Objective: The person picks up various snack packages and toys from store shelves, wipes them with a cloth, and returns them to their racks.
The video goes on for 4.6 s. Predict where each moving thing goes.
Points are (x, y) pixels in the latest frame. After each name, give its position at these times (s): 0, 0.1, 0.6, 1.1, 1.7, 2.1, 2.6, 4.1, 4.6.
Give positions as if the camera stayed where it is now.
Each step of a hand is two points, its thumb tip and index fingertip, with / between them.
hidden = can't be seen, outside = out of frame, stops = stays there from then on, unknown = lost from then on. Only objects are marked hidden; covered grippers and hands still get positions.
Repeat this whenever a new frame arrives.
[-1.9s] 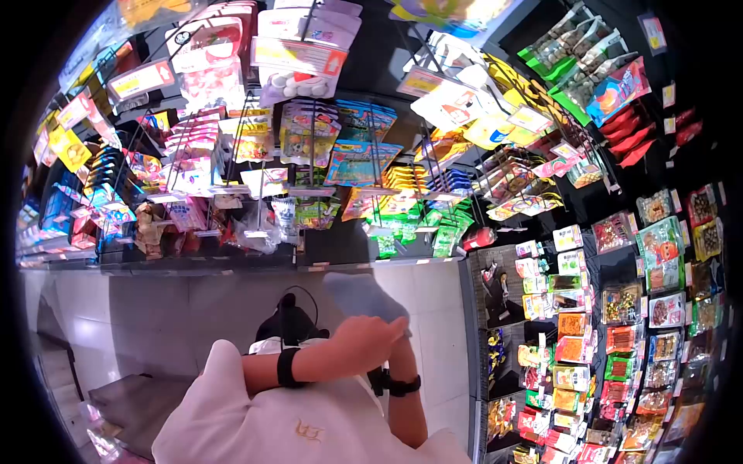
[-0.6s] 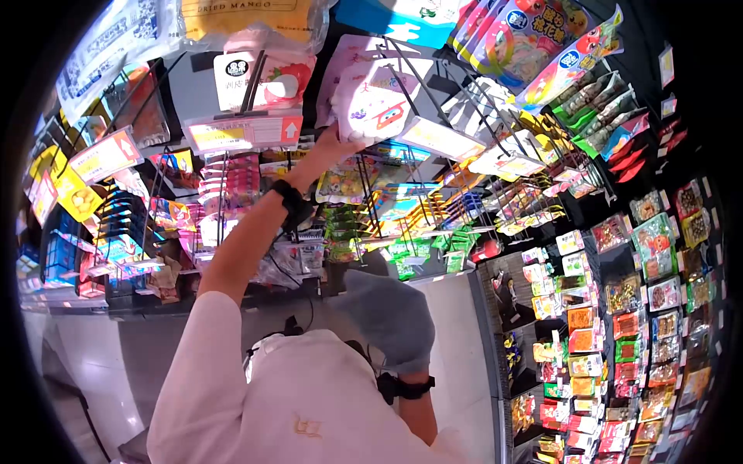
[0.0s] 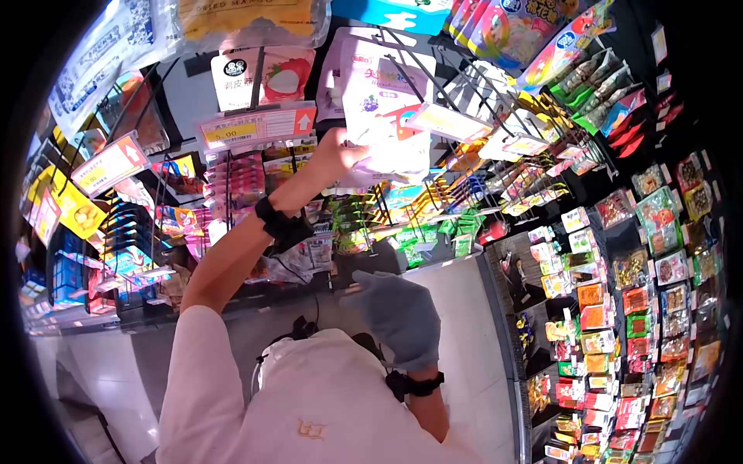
gray-blue cleaning cloth: (401, 316) (398, 318) (441, 327) (526, 364) (457, 320) (444, 313) (433, 307) (432, 276) (422, 238)
lilac marshmallow bag: (389, 117) (393, 122) (401, 174) (450, 256) (470, 257) (463, 249) (393, 237) (428, 244) (415, 186)
left hand: (371, 147)/(372, 142) (373, 153)/(378, 145) (374, 197)/(382, 180) (425, 295)/(432, 286) (429, 289)/(435, 301) (407, 275)/(417, 277) (378, 263)/(376, 258) (381, 268)/(382, 272) (393, 232)/(399, 240)
right hand: (373, 302)/(363, 287) (372, 306)/(360, 292) (424, 318)/(424, 298) (496, 331)/(510, 311) (413, 323)/(420, 308) (427, 304)/(429, 293) (398, 305)/(406, 291) (415, 281)/(417, 270) (414, 262)/(400, 246)

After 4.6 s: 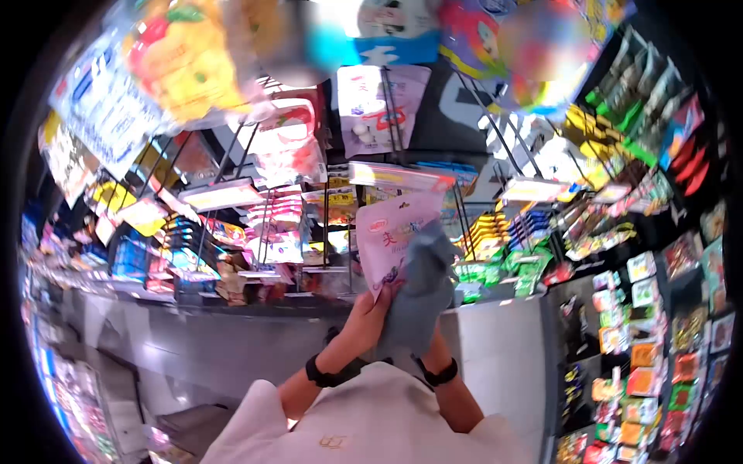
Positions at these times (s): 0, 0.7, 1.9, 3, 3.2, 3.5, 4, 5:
gray-blue cleaning cloth: (420, 290) hidden hidden hidden hidden hidden hidden (332, 306)
lilac marshmallow bag: (396, 241) (389, 226) (373, 128) stops
pink lychee candy bag: (286, 144) (286, 144) (286, 144) (256, 158) (253, 170) (267, 201) (269, 226) (276, 246)
left hand: (383, 281)/(394, 288) (343, 246)/(361, 252) (255, 159)/(234, 145) (252, 170)/(261, 162) (237, 173)/(252, 159) (252, 229)/(264, 209) (261, 259)/(269, 251) (264, 270)/(269, 254)

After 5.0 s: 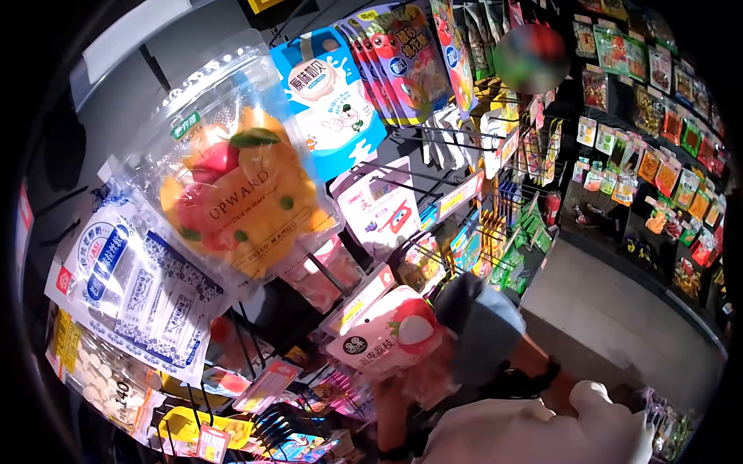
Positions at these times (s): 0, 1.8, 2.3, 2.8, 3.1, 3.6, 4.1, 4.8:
gray-blue cleaning cloth: (479, 328) (461, 360) (464, 349) (473, 356) (474, 351) (475, 355) (433, 344) (423, 331)
pink lychee candy bag: (397, 342) (421, 355) (399, 325) (407, 335) (404, 317) (409, 323) (393, 310) (385, 316)
left hand: (402, 369)/(394, 356) (396, 350)/(401, 350) (395, 356)/(396, 353) (377, 377)/(375, 363) (364, 361)/(371, 349) (372, 363)/(367, 353) (365, 350)/(364, 344) (371, 348)/(372, 343)
right hand: (473, 303)/(473, 297) (434, 334)/(420, 333) (437, 355)/(434, 347) (456, 381)/(449, 359) (455, 370)/(450, 350) (453, 374)/(445, 350) (412, 359)/(396, 339) (399, 359)/(384, 342)

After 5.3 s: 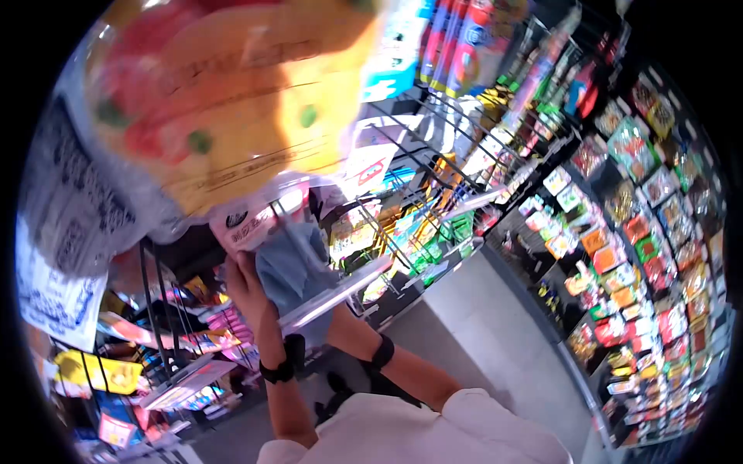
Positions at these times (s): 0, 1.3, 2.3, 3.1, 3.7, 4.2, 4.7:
gray-blue cleaning cloth: (296, 276) (534, 330) (543, 352) (532, 352) (552, 347) (544, 350) (566, 321)
pink lychee candy bag: (261, 226) (287, 232) stops
blue maze candy package: hidden (475, 235) (430, 241) (461, 274) (559, 305) (516, 299) (519, 273)
left hand: (242, 261)/(240, 254) (462, 235)/(456, 235) (423, 222)/(417, 220) (456, 259)/(447, 258) (558, 268)/(548, 271) (524, 303)/(520, 297) (514, 307)/(508, 304)
right hand: (286, 313)/(275, 293) (533, 321)/(531, 314) (541, 336)/(540, 331) (532, 335)/(527, 332) (535, 346)/(549, 321) (535, 341)/(537, 337) (557, 321)/(560, 312)

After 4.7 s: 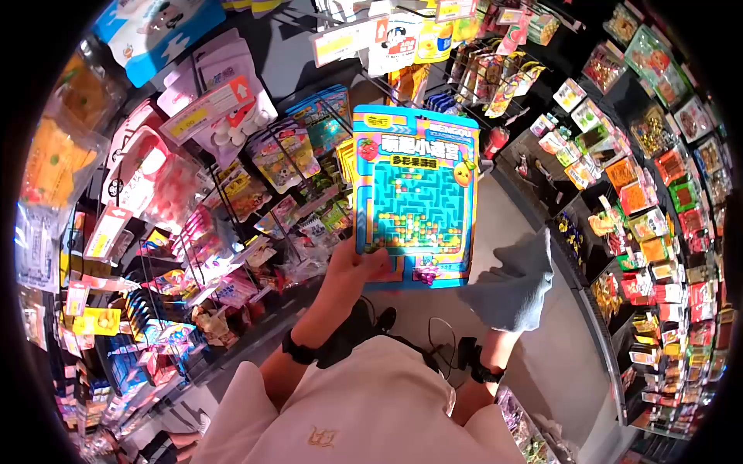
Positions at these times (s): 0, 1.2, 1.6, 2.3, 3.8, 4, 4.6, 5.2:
gray-blue cleaning cloth: (515, 284) (512, 293) (491, 260) (446, 279) (565, 301) (551, 350) (466, 295) (482, 322)
blue maze candy package: (414, 197) (474, 240) (460, 221) (476, 226) (437, 252) (464, 290) (435, 285) (453, 266)
left hand: (385, 249)/(388, 243) (430, 289)/(433, 281) (421, 290)/(421, 274) (417, 296)/(416, 277) (372, 298)/(380, 273) (411, 304)/(414, 294) (426, 261)/(426, 272) (387, 232)/(379, 238)
right hand: (498, 280)/(507, 267) (488, 285)/(509, 259) (455, 272)/(471, 250) (423, 276)/(447, 249) (557, 269)/(565, 261) (557, 305)/(554, 261) (446, 285)/(448, 273) (483, 276)/(459, 253)

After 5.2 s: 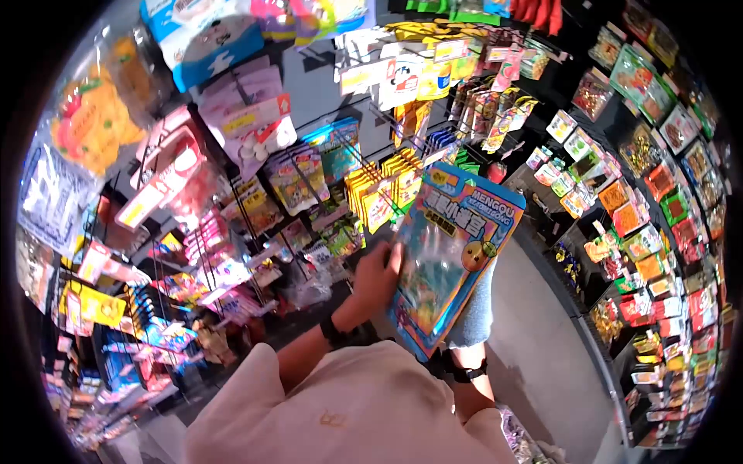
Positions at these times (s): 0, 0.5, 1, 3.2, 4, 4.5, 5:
gray-blue cleaning cloth: (476, 311) (444, 285) (412, 229) (493, 265) (563, 224) (602, 223) (630, 240)
blue maze candy package: (449, 258) (392, 246) (365, 209) (548, 128) (548, 128) hidden hidden
left hand: (392, 235)/(384, 243) (370, 274)/(364, 270) (360, 239)/(352, 237) (607, 202)/(617, 209) (623, 159)/(626, 147) (657, 202)/(659, 201) (604, 189)/(603, 187)
right hand: (475, 266)/(454, 252) (437, 263)/(435, 258) (406, 205)/(411, 204) (499, 252)/(497, 255) (557, 215)/(562, 210) (597, 216)/(601, 212) (627, 235)/(632, 232)

